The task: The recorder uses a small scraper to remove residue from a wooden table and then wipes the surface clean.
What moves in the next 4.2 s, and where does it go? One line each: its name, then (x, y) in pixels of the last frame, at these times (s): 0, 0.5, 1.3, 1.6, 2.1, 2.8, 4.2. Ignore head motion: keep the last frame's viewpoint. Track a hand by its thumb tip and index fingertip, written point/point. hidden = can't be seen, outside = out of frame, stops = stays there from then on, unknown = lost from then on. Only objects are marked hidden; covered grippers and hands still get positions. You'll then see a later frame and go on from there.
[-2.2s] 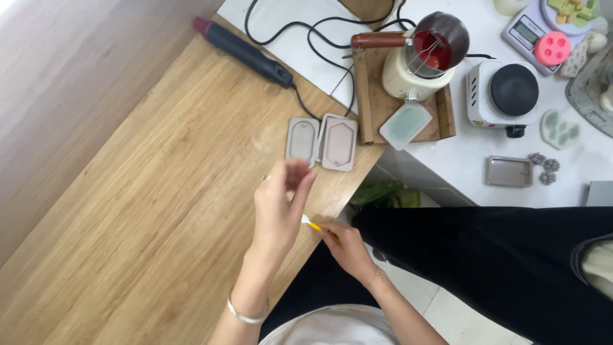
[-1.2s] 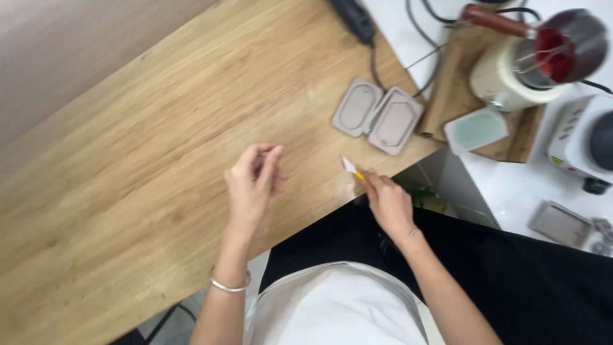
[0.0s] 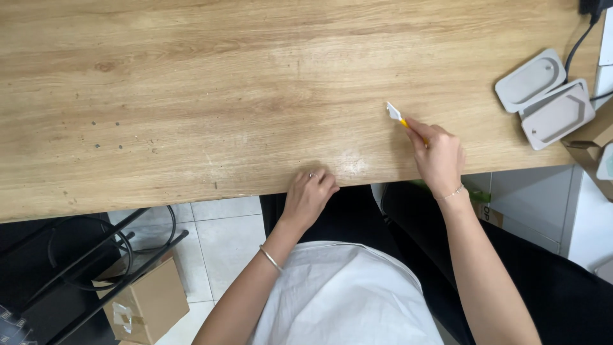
small scraper with yellow handle and white blade: (404, 123) (369, 109) (398, 13) (337, 44) (340, 48) (306, 101) (302, 191)
left hand: (335, 190)/(330, 183) (252, 235)/(250, 232) (252, 245)/(251, 240) (261, 245)/(273, 255) (275, 254)/(284, 263) (276, 263)/(279, 261) (280, 208)/(286, 202)
right hand: (408, 127)/(408, 118) (378, 123)/(374, 116) (396, 25)/(395, 14) (351, 49)/(343, 42) (349, 53)/(342, 44) (313, 103)/(309, 97) (310, 192)/(305, 186)

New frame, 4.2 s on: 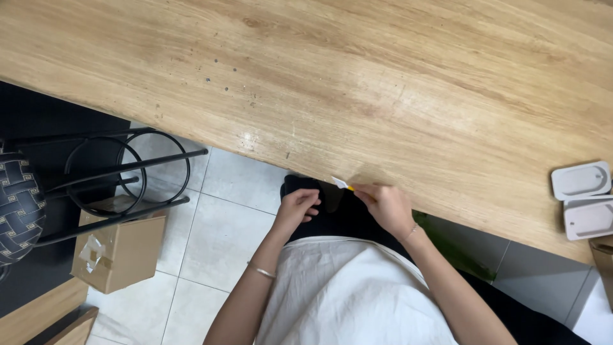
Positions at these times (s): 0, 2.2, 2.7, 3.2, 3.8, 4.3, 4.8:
small scraper with yellow handle and white blade: (351, 189) outside outside outside (347, 139) (251, 62) (217, 121)
right hand: (359, 193)/(356, 186) outside outside (610, 292)/outside (355, 149)/(358, 139) (262, 70)/(259, 63) (232, 114)/(226, 110)

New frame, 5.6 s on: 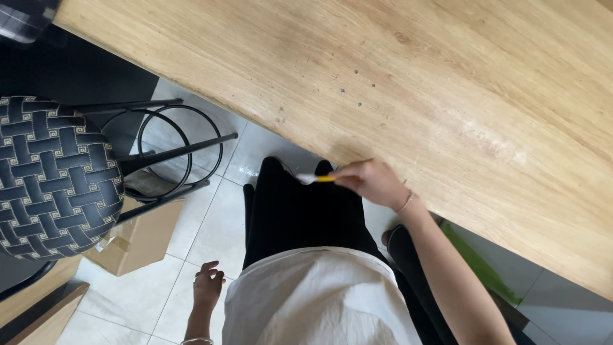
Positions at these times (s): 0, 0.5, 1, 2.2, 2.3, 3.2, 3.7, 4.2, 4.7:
small scraper with yellow handle and white blade: (324, 179) (459, 140) (441, 107) (468, 283) (480, 307) outside outside outside outside
left hand: (220, 274)/(216, 264) (221, 266)/(220, 259) (225, 269)/(224, 262) (289, 205)/(291, 192) (281, 210)/(283, 198) outside outside outside outside
right hand: (340, 183)/(332, 178) (459, 152)/(458, 148) (439, 121)/(441, 115) (422, 285)/(414, 279) (433, 302)/(424, 290) outside outside outside outside

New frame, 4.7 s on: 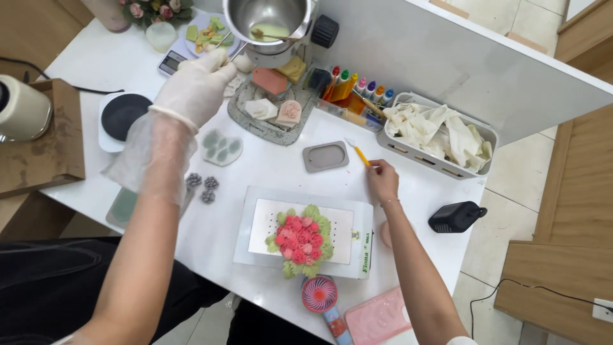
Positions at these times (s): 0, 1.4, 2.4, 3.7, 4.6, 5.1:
white tissue: hidden hidden (422, 109) outside outside outside
bunch of off-white latex gloves: (437, 132) (452, 125) (467, 139) hidden hidden hidden
left hand: (227, 78)/(237, 69) (151, 164)/(151, 155) (159, 160)/(146, 145) outside outside outside
right hand: (370, 168)/(371, 164) (436, 133)/(429, 124) (433, 100)/(443, 102) outside outside outside

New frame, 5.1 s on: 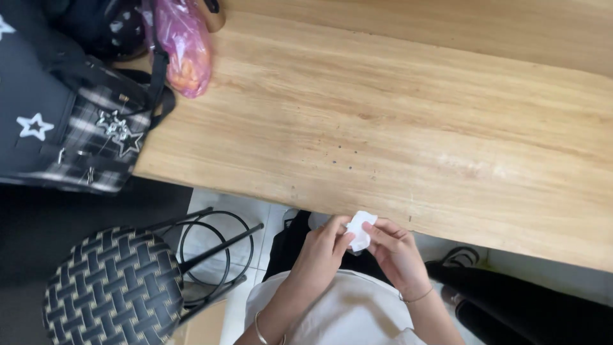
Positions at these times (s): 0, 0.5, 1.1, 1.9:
white tissue: (360, 230) (454, 144) (439, 166) (347, 135)
left hand: (353, 234)/(351, 222) (268, 205)/(264, 201) (286, 203)/(281, 199) (288, 226)/(278, 218)
right hand: (372, 225)/(363, 219) (447, 146)/(449, 142) (439, 169)/(431, 165) (344, 158)/(340, 142)

